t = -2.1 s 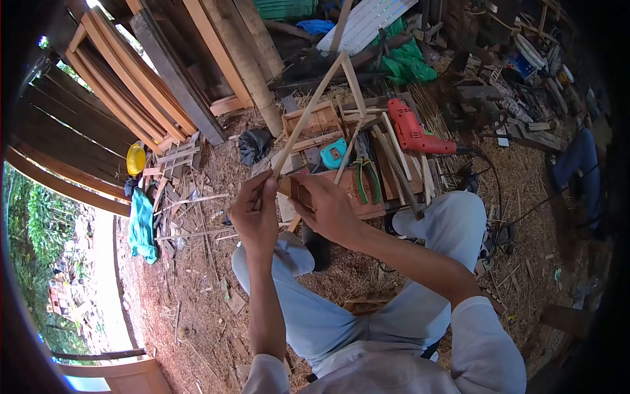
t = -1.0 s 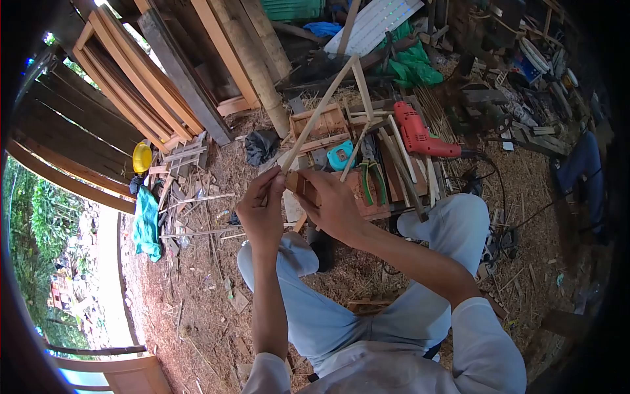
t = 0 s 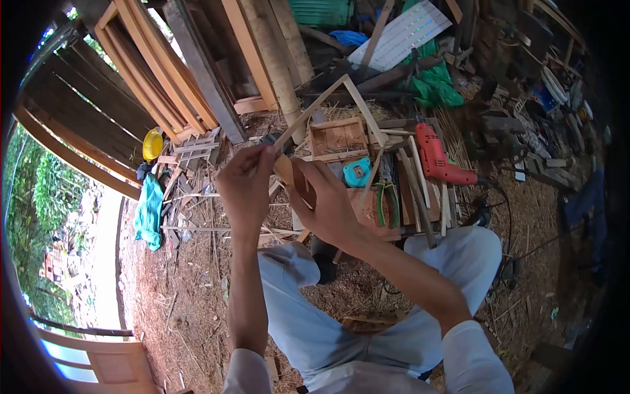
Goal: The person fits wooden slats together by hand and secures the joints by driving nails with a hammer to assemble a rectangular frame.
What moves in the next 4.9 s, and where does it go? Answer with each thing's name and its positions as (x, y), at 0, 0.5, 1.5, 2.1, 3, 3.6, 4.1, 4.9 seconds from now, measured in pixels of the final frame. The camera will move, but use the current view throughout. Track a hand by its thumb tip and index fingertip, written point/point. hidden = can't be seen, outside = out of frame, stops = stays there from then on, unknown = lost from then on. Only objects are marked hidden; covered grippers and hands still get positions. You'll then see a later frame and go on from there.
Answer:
rectangular wooden slat frame: (330, 153) (308, 149) (317, 145) (326, 142) (336, 138) (338, 138) (335, 142) (333, 141)
left hand: (268, 146)/(267, 143) (251, 137)/(250, 138) (261, 146)/(258, 147) (279, 157)/(271, 149) (281, 156)/(273, 149) (280, 145)/(275, 141) (262, 145)/(262, 142) (260, 138)/(258, 136)
right hand: (291, 189)/(294, 163) (275, 174)/(279, 149) (286, 174)/(286, 154) (298, 186)/(297, 157) (305, 188)/(304, 153) (300, 179)/(302, 146) (294, 178)/(299, 156) (293, 171)/(296, 153)

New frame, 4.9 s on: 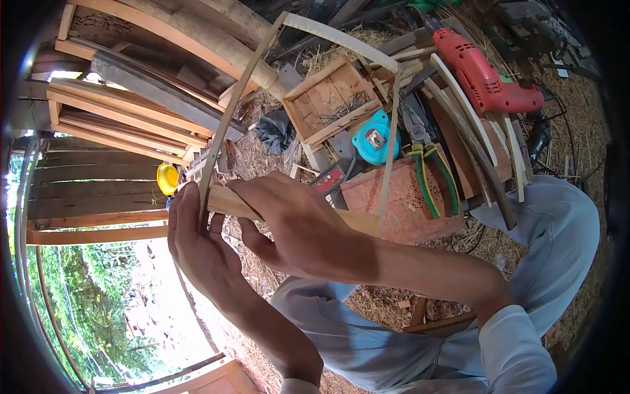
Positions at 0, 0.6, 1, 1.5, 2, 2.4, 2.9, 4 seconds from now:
rectangular wooden slat frame: (300, 126) (299, 122) (314, 140) (307, 169) (312, 187) (312, 194) (308, 220) (348, 148)
hammer with wooden handle: (470, 136) (470, 136) (470, 136) (470, 136) (470, 136) (470, 136) (474, 132) (286, 220)
left hand: (185, 191)/(187, 182) (189, 189)/(192, 184) (225, 217)/(223, 208) (256, 235)/(249, 229) (263, 248)/(254, 244) (253, 243)/(245, 241) (266, 252)/(253, 250) (267, 239)/(257, 241)
right hand: (251, 218)/(240, 188) (253, 216)/(239, 185) (279, 236)/(262, 204) (305, 249)/(288, 220) (391, 197)/(385, 160) (437, 166)/(442, 136) (457, 115)/(461, 96) (292, 236)/(296, 213)

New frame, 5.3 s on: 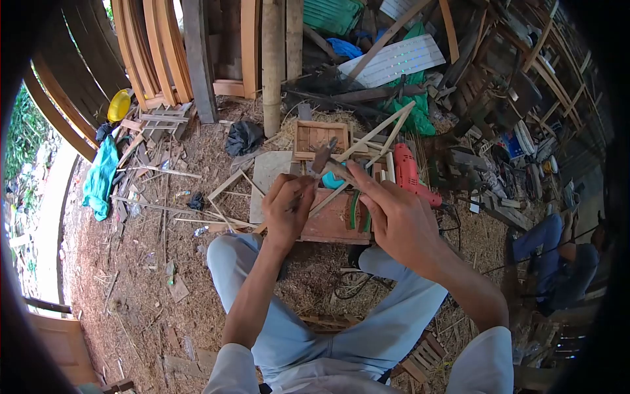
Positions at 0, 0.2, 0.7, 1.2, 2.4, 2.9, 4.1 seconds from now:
rectangular wooden slat frame: (346, 169) (348, 169) (347, 170) (347, 168) (345, 167) (351, 164) (337, 150)
hammer with wooden handle: (346, 174) (367, 177) (362, 186) (335, 189) (354, 197) (488, 201) (390, 219)
left hand: (311, 183)/(309, 177) (312, 183)/(312, 176) (310, 184)/(305, 179) (312, 188)/(290, 192) (307, 193)/(285, 199) (311, 190)/(305, 173) (288, 162)/(286, 158)
right hand: (369, 202)/(351, 165) (368, 201)/(353, 164) (367, 205)/(350, 169) (369, 204)/(348, 168) (366, 208)/(352, 161) (369, 195)/(370, 167) (348, 209)/(366, 191)

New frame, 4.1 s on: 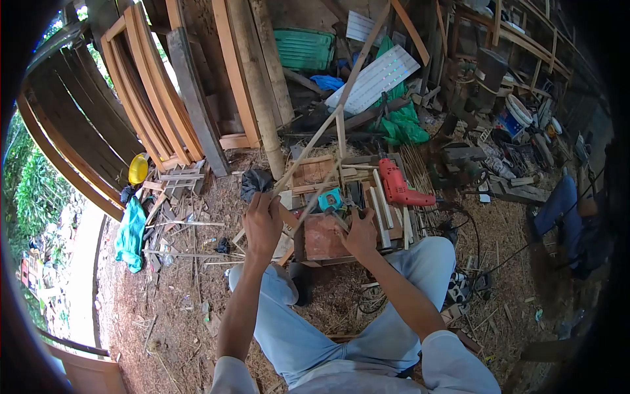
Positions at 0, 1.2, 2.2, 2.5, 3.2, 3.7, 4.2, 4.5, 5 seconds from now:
rectangular wooden slat frame: (311, 179) (280, 120) (285, 122) (295, 131) (287, 142) (276, 152) (278, 148) (276, 151) (280, 166)
hammer with wooden handle: (340, 221) (380, 230) (376, 225) (382, 216) (382, 215) (383, 219) (381, 219) (377, 222) (381, 218)
left hand: (275, 196)/(273, 194) (215, 222)/(236, 205) (224, 222)/(244, 207) (252, 207)/(262, 198) (253, 231)/(252, 205) (234, 247)/(227, 214) (245, 237)/(241, 212) (326, 203)/(322, 180) (343, 209)/(350, 180)
right hand: (344, 227)/(356, 208) (360, 188)/(374, 178) (356, 185)/(365, 185) (360, 180)/(365, 175) (365, 187)/(363, 184) (382, 179)/(368, 176) (371, 185)/(369, 180) (364, 187)/(364, 182) (372, 184)/(368, 181)

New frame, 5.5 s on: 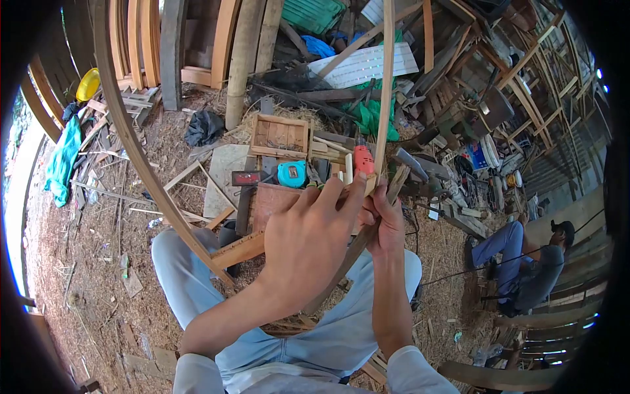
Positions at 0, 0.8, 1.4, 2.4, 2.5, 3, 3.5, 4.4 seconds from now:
rectangular wooden slat frame: (258, 128) (263, 127) (230, 140) (215, 181) (216, 180) (223, 185) (219, 194) (217, 182)
hammer with wooden handle: (372, 225) (374, 226) (360, 192) (323, 150) (320, 151) (315, 155) (315, 172) (340, 156)
left hand: (338, 214)/(362, 176) (342, 214)/(367, 175) (315, 184)/(316, 170) (273, 151)/(270, 142) (283, 154)/(286, 144) (280, 167)/(281, 158) (271, 185)/(277, 179) (277, 175)/(280, 169)
right hand: (386, 184)/(369, 179) (383, 186)/(373, 184) (340, 170)/(345, 164) (299, 154)/(303, 145) (299, 158)/(301, 149) (292, 172)/(293, 160) (293, 185)/(292, 171) (302, 136)/(304, 137)

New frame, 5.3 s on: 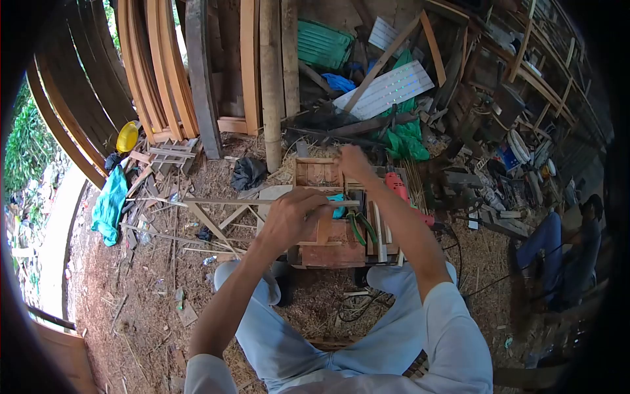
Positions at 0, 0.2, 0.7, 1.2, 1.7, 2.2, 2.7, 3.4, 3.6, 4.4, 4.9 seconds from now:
hammer with wooden handle: (379, 182) (383, 173) (347, 188) (345, 188) (344, 189) (343, 188) (344, 186) (361, 199) (359, 202) (367, 198) (362, 201)
right hand: (335, 158)/(339, 158) (350, 149)/(351, 151) (334, 196)/(341, 191) (332, 195)/(341, 190) (332, 191)/(341, 187) (334, 194)/(341, 189) (334, 199)/(337, 186) (356, 202)/(356, 190) (355, 201)/(354, 188) (360, 204)/(360, 191) (358, 206)/(356, 188)

